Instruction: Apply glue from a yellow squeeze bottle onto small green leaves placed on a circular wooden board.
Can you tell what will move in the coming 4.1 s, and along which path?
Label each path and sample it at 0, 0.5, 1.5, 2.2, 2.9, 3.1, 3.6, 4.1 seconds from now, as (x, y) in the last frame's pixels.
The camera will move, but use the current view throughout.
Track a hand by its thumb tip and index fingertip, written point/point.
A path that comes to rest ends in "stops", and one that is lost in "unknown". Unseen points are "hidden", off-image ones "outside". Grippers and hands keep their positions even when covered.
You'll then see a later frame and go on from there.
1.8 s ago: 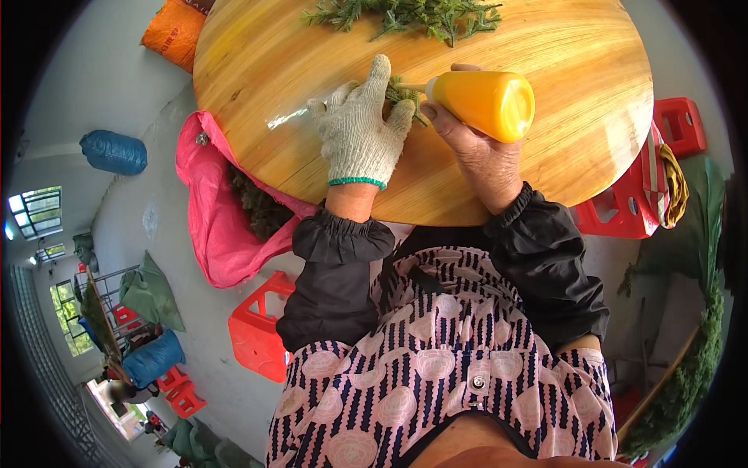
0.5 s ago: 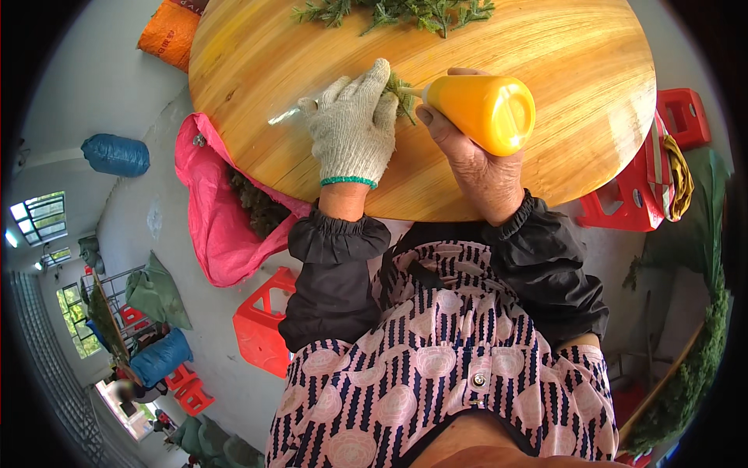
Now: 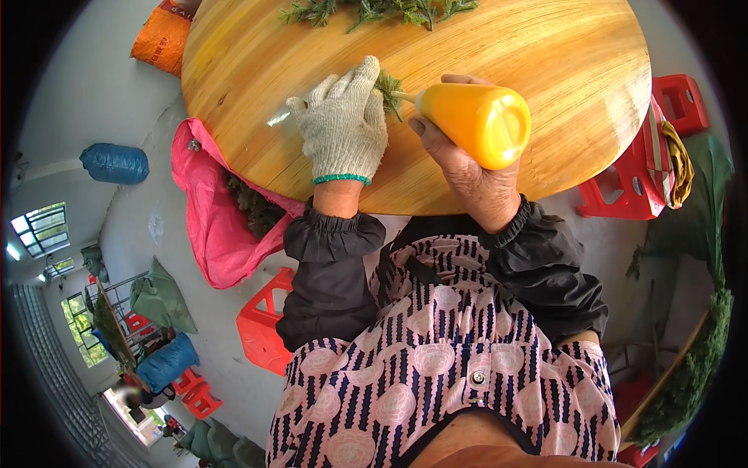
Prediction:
yellow squeeze glue bottle: (473, 118) (486, 140) (502, 140) (567, 130) (581, 116) stops
small green leaf sprig: (389, 91) (389, 92) (387, 94) (252, 150) hidden hidden hidden hidden
left hand: (373, 95)/(373, 63) (374, 94)/(373, 62) (373, 91)/(369, 71) (231, 166)/(219, 147) (385, 21)/outside (398, 30)/(381, 7) (326, 82)/(308, 51) (371, 118)/(360, 69)
right hand: (413, 134)/(423, 112) (424, 145)/(452, 104) (437, 147)/(462, 115) (540, 123)/(545, 100) (574, 109)/(563, 97) (571, 106)/(558, 98) (572, 108)/(558, 97) (570, 108)/(555, 91)

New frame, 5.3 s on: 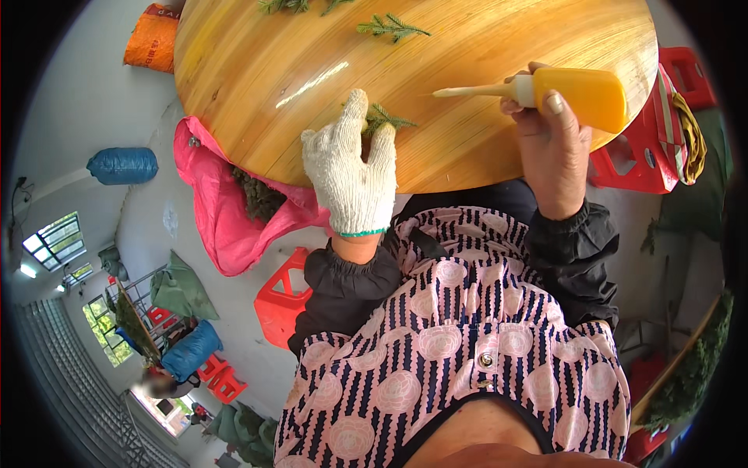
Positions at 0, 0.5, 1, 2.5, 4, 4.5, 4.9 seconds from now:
yellow squeeze glue bottle: (573, 96) (483, 101) (473, 100) (495, 107) (518, 137) (524, 141) (575, 117)
small green leaf sprig: (381, 118) (376, 114) (374, 113) (382, 113) (380, 112) (380, 109) (365, 117)
left hand: (381, 133)/(362, 94) (389, 126)/(350, 90) (386, 123)/(352, 92) (385, 123)/(358, 92) (378, 123)/(354, 91) (379, 119)/(356, 88) (352, 129)/(343, 105)
right hand: (556, 94)/(537, 67) (418, 132)/(434, 84) (411, 135)/(413, 95) (431, 139)/(436, 110) (441, 163)/(457, 145) (453, 168)/(462, 150) (547, 111)/(550, 83)

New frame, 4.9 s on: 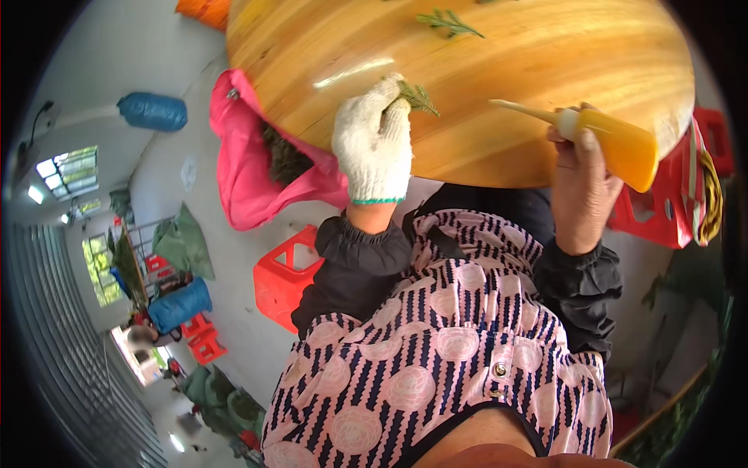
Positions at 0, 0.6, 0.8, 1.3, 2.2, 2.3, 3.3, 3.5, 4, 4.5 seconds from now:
yellow squeeze glue bottle: (609, 142) (614, 127) (616, 126) (622, 129) (618, 129) (603, 115) (562, 96) (563, 99) (563, 96) (571, 103)
small green leaf sprig: (449, 23) (449, 23) (449, 23) (450, 60) (464, 55) (466, 54) (472, 55) (471, 55) (462, 55) (468, 55)
left hand: (398, 108)/(395, 84) (291, 86)/(280, 64) (429, 40)/outside (404, 64)/(437, 42) (453, 66)/(446, 16) (457, 71)/(442, 15) (472, 78)/(448, 13) (471, 79)/(447, 14) (463, 74)/(440, 17) (467, 73)/(447, 20)
right hand: (585, 130)/(592, 106) (601, 114)/(596, 102) (602, 114)/(593, 103) (610, 116)/(598, 103) (601, 115)/(594, 93) (570, 99)/(574, 82) (504, 92)/(531, 61) (505, 94)/(532, 63) (503, 92)/(531, 59) (511, 101)/(527, 77)

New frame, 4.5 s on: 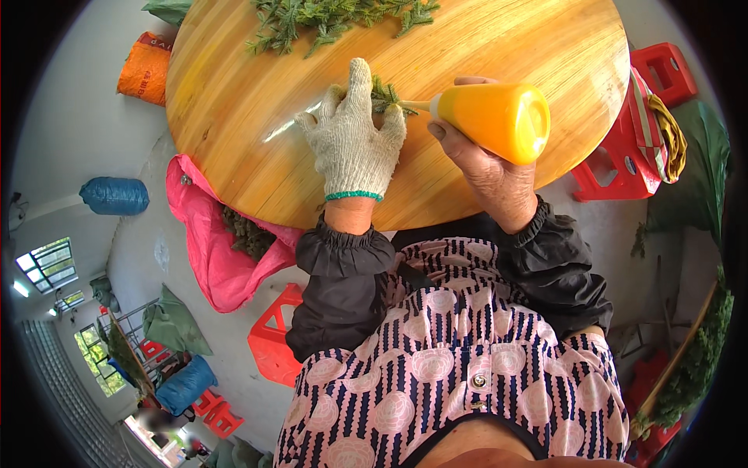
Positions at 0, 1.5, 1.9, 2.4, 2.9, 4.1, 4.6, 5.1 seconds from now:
yellow squeeze glue bottle: (494, 117) (538, 126) (561, 109) (555, 112) (551, 111) (546, 105) (499, 88) (494, 84)
small green leaf sprig: (386, 96) (381, 97) (339, 113) hidden hidden hidden hidden hidden
small green leaf sprig: hidden hidden hidden hidden hidden (376, 90) (395, 89) (399, 88)
left hand: (391, 112)/(358, 64) (380, 112)/(360, 68) (327, 127)/(318, 106) (210, 225)/(194, 215) (384, 36)/(371, 3) (395, 107)/(361, 42) (420, 109)/(371, 40) (423, 107)/(374, 40)
right hand: (434, 136)/(443, 107) (484, 127)/(500, 101) (547, 99)/(540, 86) (539, 103)/(533, 90) (532, 102)/(522, 96) (512, 97)/(511, 81) (429, 103)/(457, 59) (432, 97)/(455, 58)

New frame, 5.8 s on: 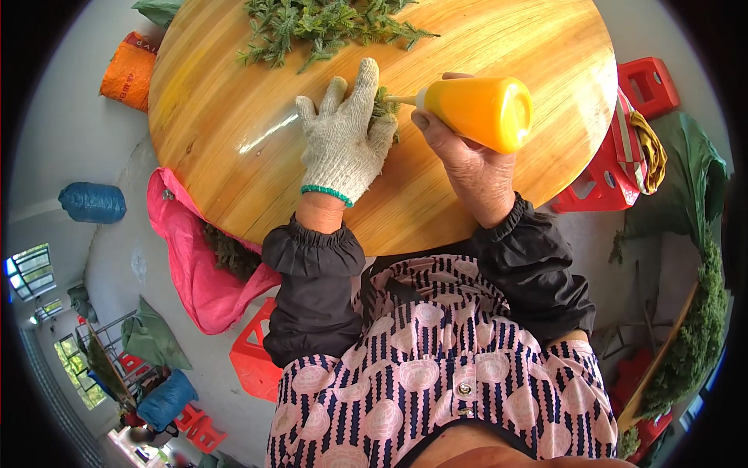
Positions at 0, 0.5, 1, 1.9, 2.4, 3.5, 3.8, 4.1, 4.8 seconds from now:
yellow squeeze glue bottle: (478, 109) (474, 119) (478, 130) (471, 153) (472, 172) (562, 136) (561, 135) (555, 142) (549, 138)
small green leaf sprig: (385, 109) (384, 109) (383, 111) (380, 112) (378, 110) (260, 151) hidden hidden hidden
left hand: (387, 120)/(368, 64) (386, 120)/(369, 66) (383, 119)/(374, 69) (369, 116)/(377, 73) (370, 116)/(372, 72) (263, 161)/(240, 133) (207, 242)/(192, 227) (245, 118)/(234, 94) (280, 137)/(249, 110)
right hand: (417, 127)/(433, 86) (413, 132)/(437, 92) (413, 140)/(444, 98) (409, 158)/(442, 114) (410, 178)/(422, 161) (537, 125)/(539, 109) (540, 122)/(547, 109) (540, 133)/(541, 120) (536, 128)/(528, 118)

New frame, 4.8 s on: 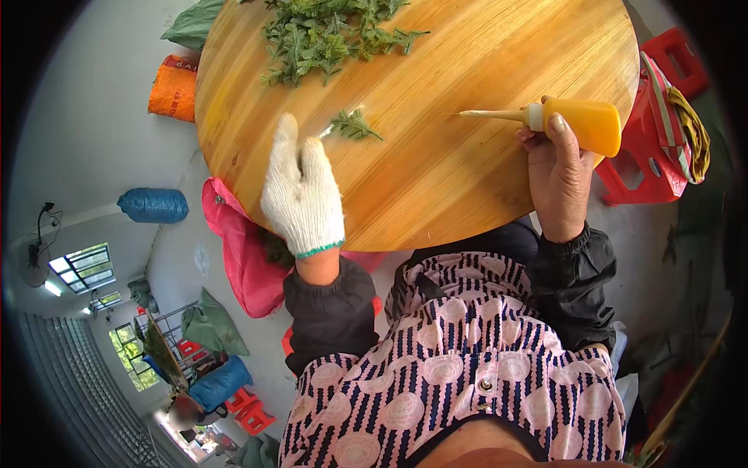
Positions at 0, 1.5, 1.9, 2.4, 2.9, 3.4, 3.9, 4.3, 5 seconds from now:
yellow squeeze glue bottle: (576, 124) (446, 84) (452, 90) (464, 112) (472, 120) (467, 124) (478, 126) (484, 140) (484, 145)
small green leaf sprig: (354, 125) (375, 125) (377, 126) (381, 123) (376, 124) (376, 125) (378, 126) (376, 125) (371, 126)
left hand: (315, 143)/(286, 121) (393, 129)/(350, 98) (385, 135)/(354, 101) (385, 136)/(358, 97) (380, 134)/(356, 98) (381, 135)/(360, 98) (379, 134)/(363, 100) stops
right hand: (560, 114)/(553, 104) (397, 121)/(400, 93) (402, 127)/(405, 99) (410, 145)/(420, 100) (418, 149)/(425, 104) (413, 153)/(419, 111) (423, 156)/(430, 118) (427, 162)/(434, 135) (431, 166)/(434, 138)

